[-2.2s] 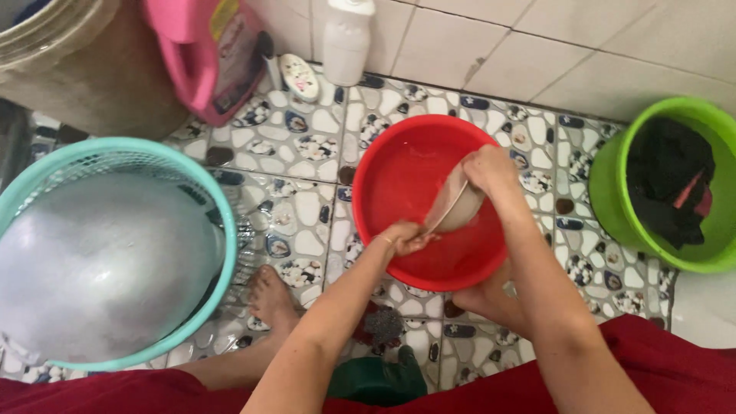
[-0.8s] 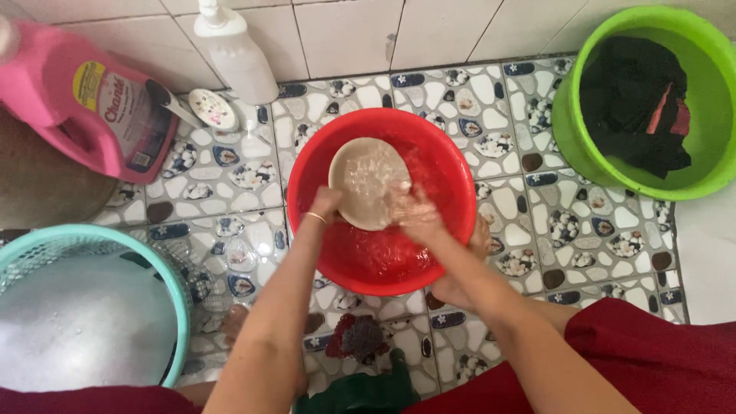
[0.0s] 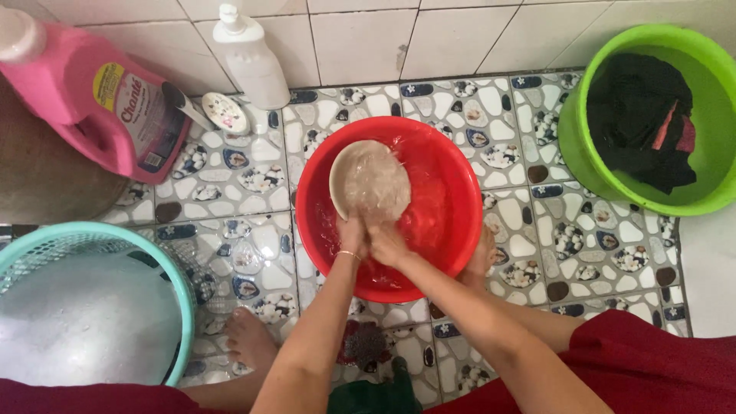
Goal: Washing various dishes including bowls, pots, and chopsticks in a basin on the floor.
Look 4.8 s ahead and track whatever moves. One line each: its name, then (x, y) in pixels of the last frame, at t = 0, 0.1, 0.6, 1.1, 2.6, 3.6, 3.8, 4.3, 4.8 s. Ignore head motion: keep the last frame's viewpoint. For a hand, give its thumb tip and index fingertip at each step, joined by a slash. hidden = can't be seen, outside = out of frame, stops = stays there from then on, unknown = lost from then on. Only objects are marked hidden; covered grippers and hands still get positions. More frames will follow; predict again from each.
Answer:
shallow beige bowl: (369, 183) (369, 181) (371, 178) (374, 183) (376, 187) (370, 189) (370, 196) (368, 198) (371, 203)
left hand: (352, 197)/(354, 198) (347, 194)/(352, 197) (354, 201)/(356, 200) (353, 198)/(354, 199) (348, 206)/(346, 202) (352, 211)/(349, 203) (350, 199)/(349, 201) (348, 190)/(349, 193) (338, 200)/(345, 201)
right hand: (374, 233)/(359, 207) (376, 236)/(360, 211) (368, 241)/(361, 204) (375, 233)/(364, 216) (375, 240)/(364, 214) (370, 244)/(360, 216) (399, 238)/(381, 220) (398, 243)/(375, 220) (390, 236)/(382, 230)

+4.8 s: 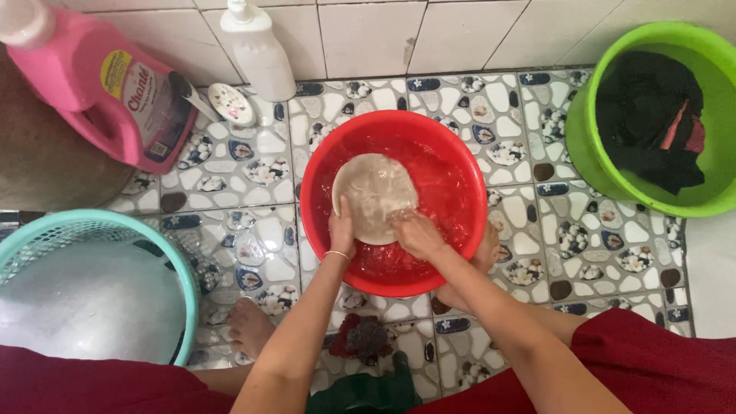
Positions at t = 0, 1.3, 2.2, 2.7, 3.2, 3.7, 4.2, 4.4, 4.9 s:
left hand: (341, 195)/(348, 197) (345, 194)/(349, 196) (345, 196)/(348, 195) (344, 197)/(348, 198) (346, 196)/(350, 199) (349, 196)/(354, 201) (349, 197)/(357, 210) (351, 198)/(357, 204) (347, 196)/(352, 199)
right hand: (393, 232)/(385, 227) (395, 205)/(388, 199) (359, 207)/(356, 200) (367, 191)/(366, 178) (394, 201)/(390, 196) (390, 220)/(389, 213) (369, 223)/(363, 215) (396, 210)/(389, 198) (381, 225)/(380, 216)

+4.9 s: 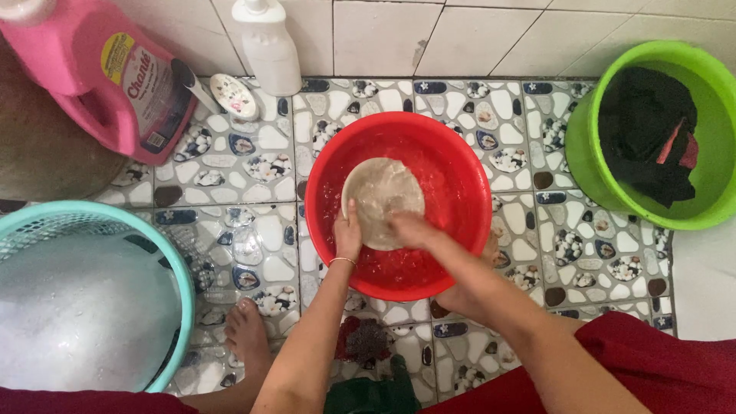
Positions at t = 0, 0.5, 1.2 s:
right hand: (383, 231)/(382, 222) (366, 228)/(363, 216) (390, 224)/(382, 217)

